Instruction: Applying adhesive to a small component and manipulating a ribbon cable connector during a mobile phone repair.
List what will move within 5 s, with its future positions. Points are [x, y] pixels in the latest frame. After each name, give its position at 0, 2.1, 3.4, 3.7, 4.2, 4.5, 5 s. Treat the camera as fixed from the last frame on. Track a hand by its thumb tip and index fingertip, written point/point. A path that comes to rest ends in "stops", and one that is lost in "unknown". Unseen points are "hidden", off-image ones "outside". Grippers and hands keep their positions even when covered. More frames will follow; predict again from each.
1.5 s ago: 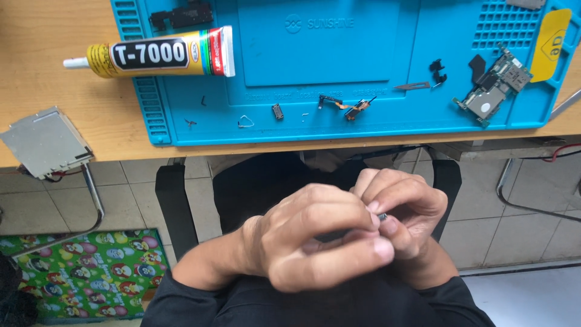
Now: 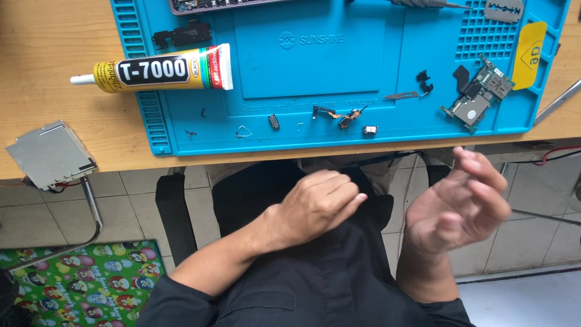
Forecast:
long metal tweezers: [559, 101] hidden [505, 218] [470, 234] [517, 194] [498, 189] [478, 159]
left hand: [364, 197]/[346, 203] [369, 131]/[379, 107] [406, 220]/[403, 193] [368, 201]/[365, 201] [238, 189]/[229, 209] [165, 207]/[167, 226] [343, 136]/[350, 130]

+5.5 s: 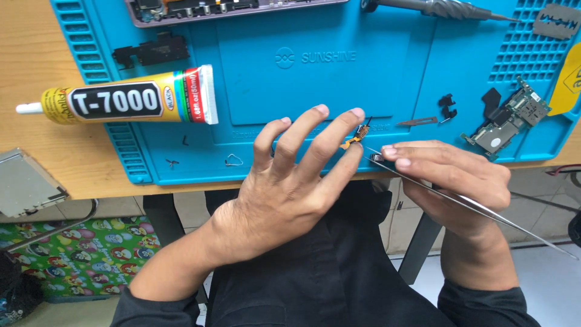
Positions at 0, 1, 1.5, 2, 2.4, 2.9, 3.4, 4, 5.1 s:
long metal tweezers: [472, 204] [457, 202] [457, 204] [460, 203] stops
left hand: [349, 154]/[354, 148] [338, 141]/[339, 150] [336, 141]/[338, 154] [334, 144]/[338, 153] [336, 140]/[341, 148] [335, 146]/[341, 148] [337, 146]/[341, 148] [334, 148]/[338, 151] [335, 145]/[338, 152]
right hand: [392, 173]/[394, 167] [386, 174]/[382, 163] stops

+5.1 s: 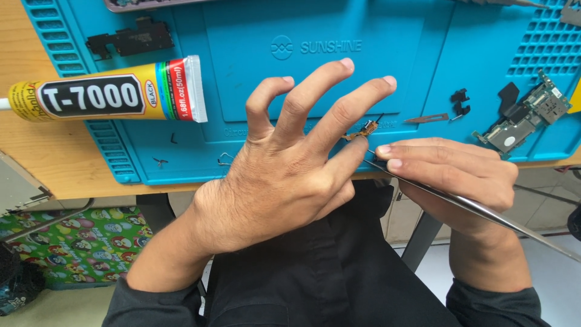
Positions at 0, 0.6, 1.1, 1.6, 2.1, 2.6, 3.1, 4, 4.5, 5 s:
long metal tweezers: [476, 208] [476, 209] [476, 208] [476, 209] [498, 197] [467, 201] [470, 201] [485, 195] [456, 200] [456, 200]
left hand: [338, 145]/[342, 152] [341, 144]/[343, 152] [342, 143]/[343, 153] [338, 147]/[339, 154] [339, 145]/[344, 157] [361, 150]/[361, 144] [362, 150]/[362, 141] [361, 144]/[363, 145] [360, 142]/[362, 144] [365, 146]/[365, 146]
right hand: [389, 176]/[389, 165] [388, 174]/[390, 165] [388, 174]/[390, 165] [390, 176]/[390, 165] [418, 169]/[431, 166] [398, 174]/[414, 166] [396, 163]/[400, 156] [414, 154]/[415, 158] [411, 169]/[410, 156] [400, 166]/[398, 156]

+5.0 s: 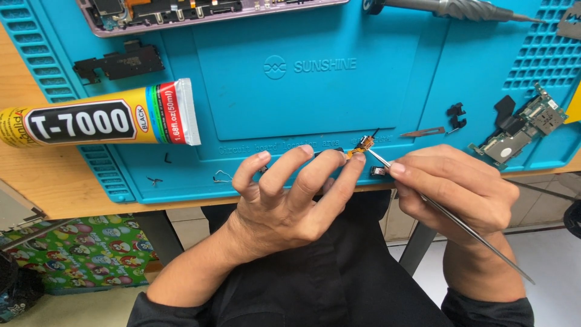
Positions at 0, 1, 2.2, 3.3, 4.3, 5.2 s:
long metal tweezers: [450, 215] [449, 217] [446, 218] [449, 221] [455, 229] [450, 228]
left hand: [359, 161]/[359, 161] [359, 159]/[359, 160] [359, 160]/[359, 162] [358, 160]/[358, 162] [379, 101]/[388, 124] [383, 101]/[388, 124]
right hand: [394, 181]/[392, 170] [392, 176]/[391, 171] [392, 176]/[391, 172] [393, 177]/[390, 175] [381, 182]/[383, 182] [382, 183]/[383, 184]

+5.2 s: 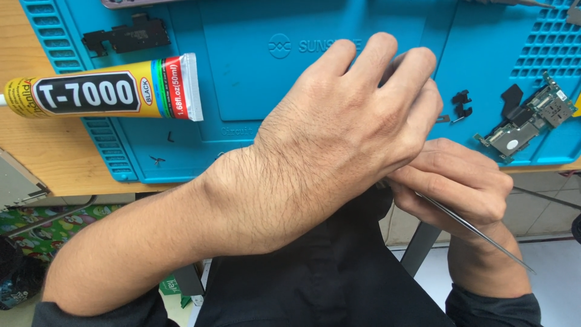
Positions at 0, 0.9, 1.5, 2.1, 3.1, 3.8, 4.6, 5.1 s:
small black and silver speaker module: [380, 161] [380, 161] [380, 161] [380, 161] [380, 161] [380, 161] [380, 161] [379, 210]
long metal tweezers: [454, 215] [453, 215] [453, 214] [453, 216] [461, 217] [459, 208] outside outside
orange and black ribbon cable assembly: hidden hidden hidden hidden hidden [375, 133] [379, 155] [357, 180]
left hand: [389, 83]/[393, 106] [388, 86]/[393, 109] [390, 85]/[392, 107] [390, 85]/[391, 110] [407, 137]/[391, 138] [360, 144]/[356, 150] [368, 161]/[348, 149] [367, 154]/[383, 177]
right hand: [385, 170]/[386, 171] [387, 171]/[387, 170] [385, 169]/[388, 172] [383, 173]/[387, 171] [390, 184]/[397, 172] [395, 164]/[395, 158] unknown

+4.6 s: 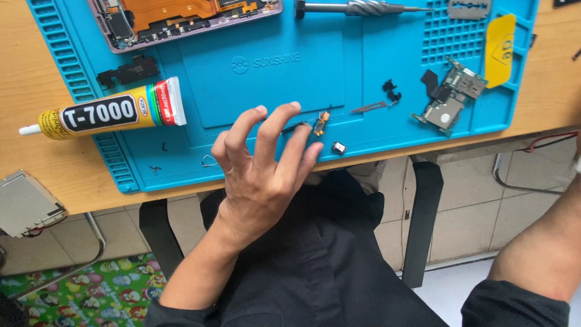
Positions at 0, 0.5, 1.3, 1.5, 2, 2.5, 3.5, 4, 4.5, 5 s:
small black and silver speaker module: [339, 147] [340, 183] [343, 265] [333, 276] [319, 236] [295, 217] [318, 246] stops
long metal tweezers: [479, 138] [545, 130] [545, 130] [545, 130] [545, 130] [545, 130] [545, 130] hidden hidden hidden
orange and black ribbon cable assembly: [319, 124] [301, 142] [301, 142] [301, 142] [301, 142] [297, 135] [318, 233] [304, 246] [306, 249] [304, 238]
left hand: [321, 140]/[304, 134] [322, 138]/[336, 152] [332, 281]/[331, 272] [319, 295]/[316, 283] [298, 251]/[300, 247] [284, 227]/[281, 218] [299, 257]/[301, 248] [305, 254]/[304, 243] [307, 258]/[305, 248] [301, 255]/[306, 246]

